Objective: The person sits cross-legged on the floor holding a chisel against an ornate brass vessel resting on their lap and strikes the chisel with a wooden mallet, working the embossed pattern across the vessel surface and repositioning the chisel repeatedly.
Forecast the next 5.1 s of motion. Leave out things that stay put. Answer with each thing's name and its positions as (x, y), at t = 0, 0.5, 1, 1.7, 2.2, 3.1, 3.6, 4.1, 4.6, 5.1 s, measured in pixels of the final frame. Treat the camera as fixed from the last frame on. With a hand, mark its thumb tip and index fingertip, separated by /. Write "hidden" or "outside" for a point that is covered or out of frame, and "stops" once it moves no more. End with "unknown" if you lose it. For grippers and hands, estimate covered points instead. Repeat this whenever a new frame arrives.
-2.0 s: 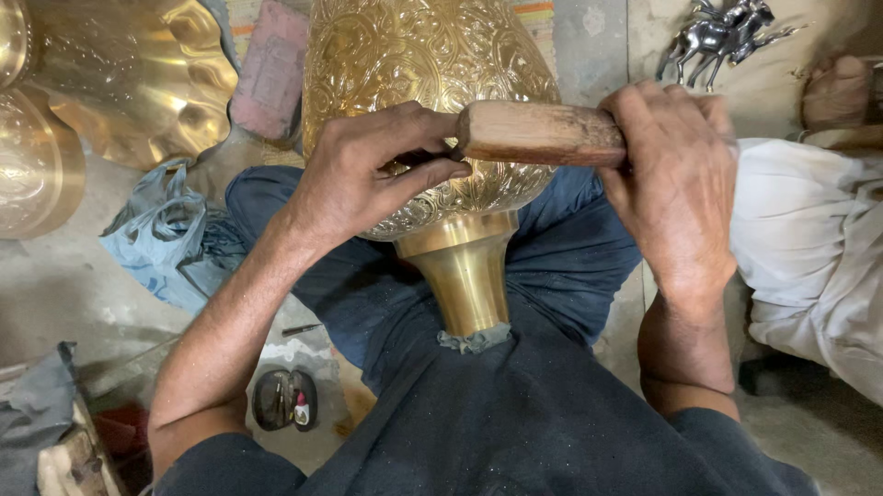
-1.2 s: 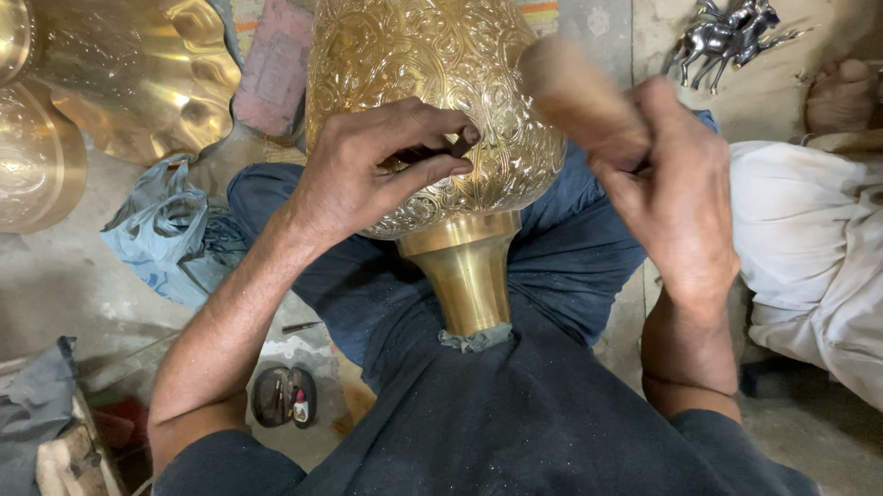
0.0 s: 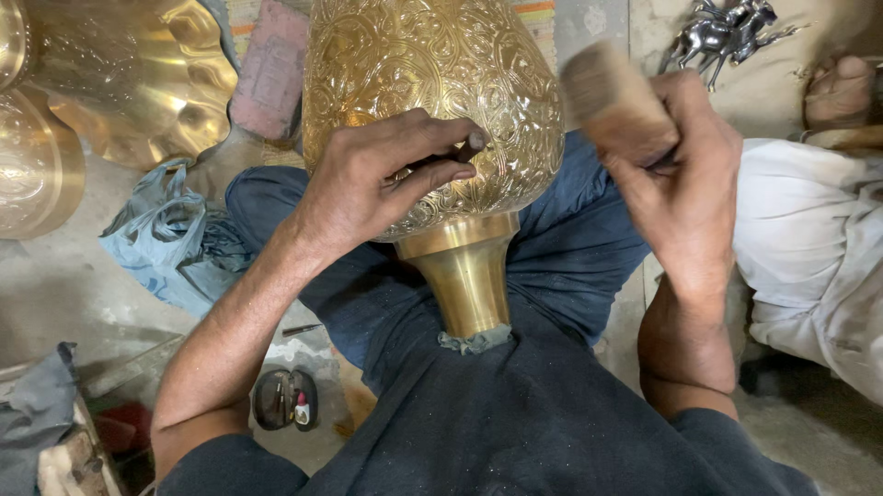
wooden block mallet: (635, 121) (617, 119) (576, 136) (577, 134) (602, 127) (627, 114) (575, 134) (580, 131) (567, 137) (570, 134)
right hand: (593, 143)/(631, 104) (595, 154)/(632, 107) (606, 153)/(622, 120) (611, 162)/(627, 125) (588, 150)/(619, 103) (593, 142)/(634, 100) (607, 164)/(623, 126) (612, 158)/(626, 118) (598, 158)/(615, 125) (600, 157)/(615, 121)

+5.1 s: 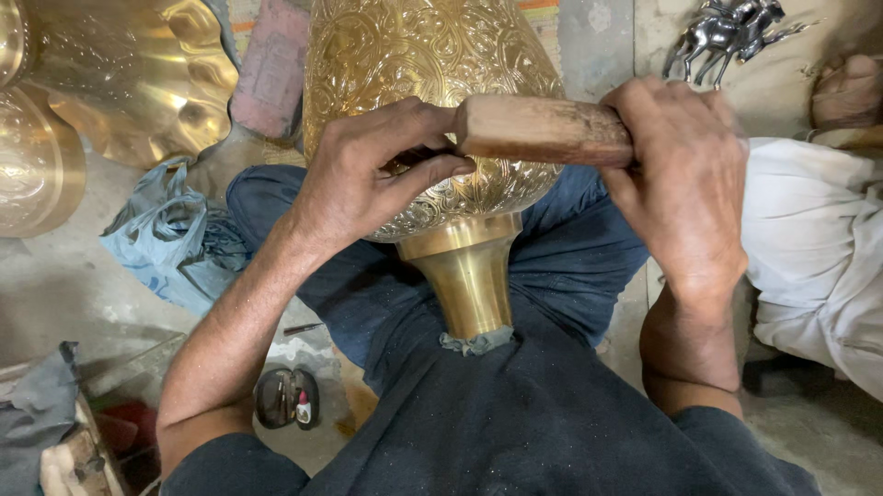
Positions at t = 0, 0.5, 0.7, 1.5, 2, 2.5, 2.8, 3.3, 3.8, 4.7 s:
wooden block mallet: (574, 132) (592, 126) (582, 128) (574, 131) (575, 126) (599, 111) (583, 119) (590, 108) (576, 121) (618, 99)
small metal chisel: (457, 146) (464, 140) (462, 146) (448, 152) (453, 151) (457, 145) (456, 143) (447, 144) (443, 149) (253, 159)
left hand: (460, 168)/(459, 127) (457, 170)/(461, 126) (458, 170)/(458, 127) (454, 173)/(451, 126) (456, 173)/(458, 126) (458, 171)/(458, 126) (453, 171)/(452, 125) (452, 167)/(443, 125) (449, 165)/(439, 118) (261, 143)/(234, 137)
right hand: (604, 156)/(620, 119) (592, 143)/(623, 106) (594, 138)/(625, 114) (612, 150)/(626, 110) (606, 145)/(622, 110) (584, 135)/(618, 96) (589, 150)/(619, 101) (596, 126)/(633, 93) (606, 141)/(615, 97) (574, 103)/(616, 97)

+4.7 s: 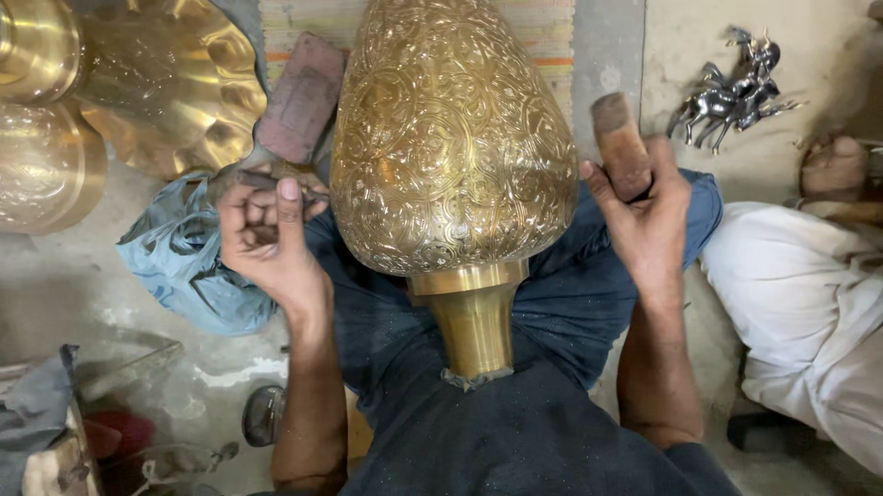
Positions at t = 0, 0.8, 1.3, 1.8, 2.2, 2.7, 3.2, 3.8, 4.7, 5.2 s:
wooden block mallet: (625, 158) (620, 111) (616, 148) (606, 202) (612, 208) (584, 146) (557, 160) (583, 200) (592, 207) (599, 209)
small metal chisel: (276, 185) (295, 119) (300, 143) (305, 144) (309, 162) (429, 231) (465, 251) (453, 257) (469, 250) (480, 243)
ornate engraved brass vase: (454, 158) (442, 129) (448, 153) (447, 170) stops
left hand: (286, 170)/(260, 162) (288, 57)/(314, 68) (281, 76)/(315, 93) (279, 76)/(311, 84) (303, 119)/(323, 120) (434, 237)/(422, 226) (471, 256)/(462, 233) (464, 261)/(457, 238) (475, 257)/(473, 231) (476, 261)/(471, 238)
right hand: (583, 158)/(623, 156) (589, 33)/(595, 34) (587, 81)/(589, 77) (583, 137)/(595, 135) (578, 156)/(593, 151) (598, 180)/(614, 134) (576, 163)/(559, 123) (583, 188)/(591, 156) (624, 199)/(625, 176) (617, 192)/(620, 175)

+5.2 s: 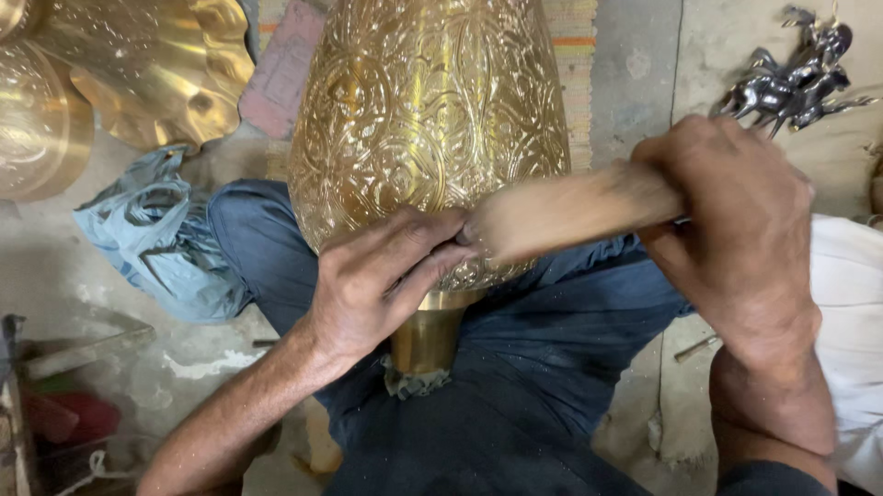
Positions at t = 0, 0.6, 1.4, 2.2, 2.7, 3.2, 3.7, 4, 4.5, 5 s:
wooden block mallet: (611, 201) (603, 199) (610, 191) (611, 199) (612, 196) (609, 199) (608, 207) (617, 202) (647, 191) (650, 195)
left hand: (459, 256)/(454, 228) (464, 253)/(457, 219) (463, 251)/(457, 219) (464, 250)/(460, 215) (468, 252)/(462, 210) (465, 249)/(463, 207) (464, 249)/(460, 214) (468, 249)/(464, 209) (469, 256)/(463, 212) (468, 252)/(461, 204)
right hand: (635, 182)/(639, 157) (646, 176)/(652, 168) (641, 206)/(644, 160) (626, 185)/(645, 165) (655, 193)/(668, 169) (653, 204)/(656, 178) (646, 213)/(643, 173) (655, 181)/(656, 158) (646, 187)/(658, 164) (632, 182)/(660, 154)

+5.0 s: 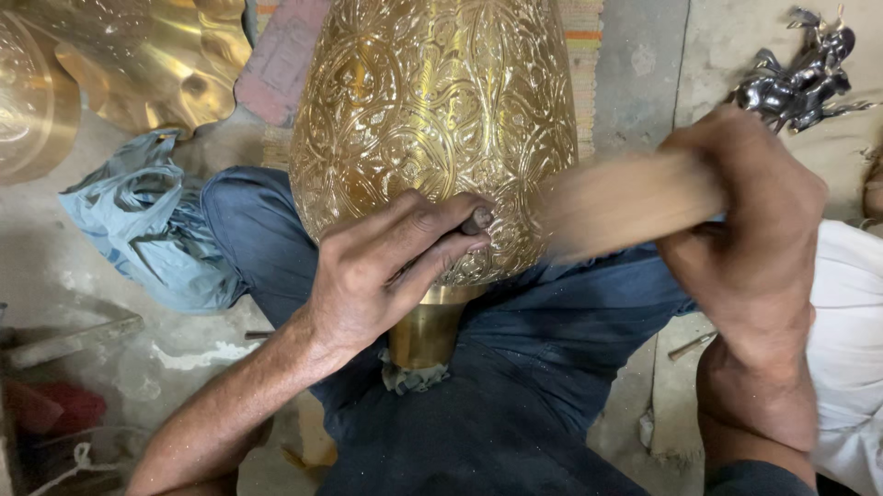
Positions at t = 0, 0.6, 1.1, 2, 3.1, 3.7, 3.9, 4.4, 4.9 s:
wooden block mallet: (657, 196) (610, 196) (607, 205) (755, 168) (617, 208) (617, 220) (635, 180) (605, 132) (767, 185)
small metal chisel: (477, 220) (465, 226) (459, 234) (469, 223) (468, 233) (477, 237) (409, 192) (475, 198) (480, 213)
left hand: (470, 249)/(466, 200) (471, 246)/(468, 203) (462, 245)/(459, 209) (464, 248)/(461, 210) (462, 256)/(463, 214) (463, 264)/(470, 224) (427, 216)/(420, 195) (464, 230)/(465, 187) (464, 242)/(469, 202)
right hand: (639, 182)/(669, 154) (646, 196)/(649, 162) (652, 211)/(653, 177) (641, 175)/(666, 146) (654, 209)/(652, 173) (649, 237)/(649, 186) (631, 198)/(657, 156) (623, 153)/(638, 108) (629, 161)/(665, 141)

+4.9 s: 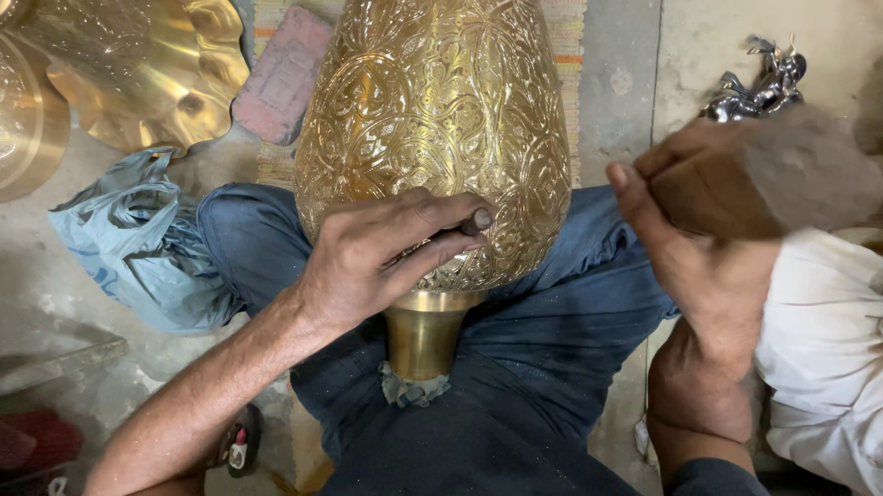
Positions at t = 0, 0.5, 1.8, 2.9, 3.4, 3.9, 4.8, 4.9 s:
wooden block mallet: (745, 186) (609, 190) (680, 156) (654, 189) (622, 161) (595, 143) (643, 169) (608, 176)
small metal chisel: (477, 222) (474, 219) (479, 213) (489, 217) (443, 190) (474, 201) stops
left hand: (463, 250)/(467, 211) (464, 248)/(466, 209) (462, 245)/(471, 200) (472, 251)/(488, 201) (449, 212)/(455, 186) (467, 228)/(468, 183) (463, 237)/(469, 189) (465, 236)/(469, 190)
right hand: (618, 168)/(651, 149) (636, 221)/(648, 163) (610, 193)/(647, 159) (611, 199)/(651, 164) (607, 187)/(640, 154) (608, 159)/(624, 122) (631, 187)/(653, 143) (633, 211)/(644, 157)

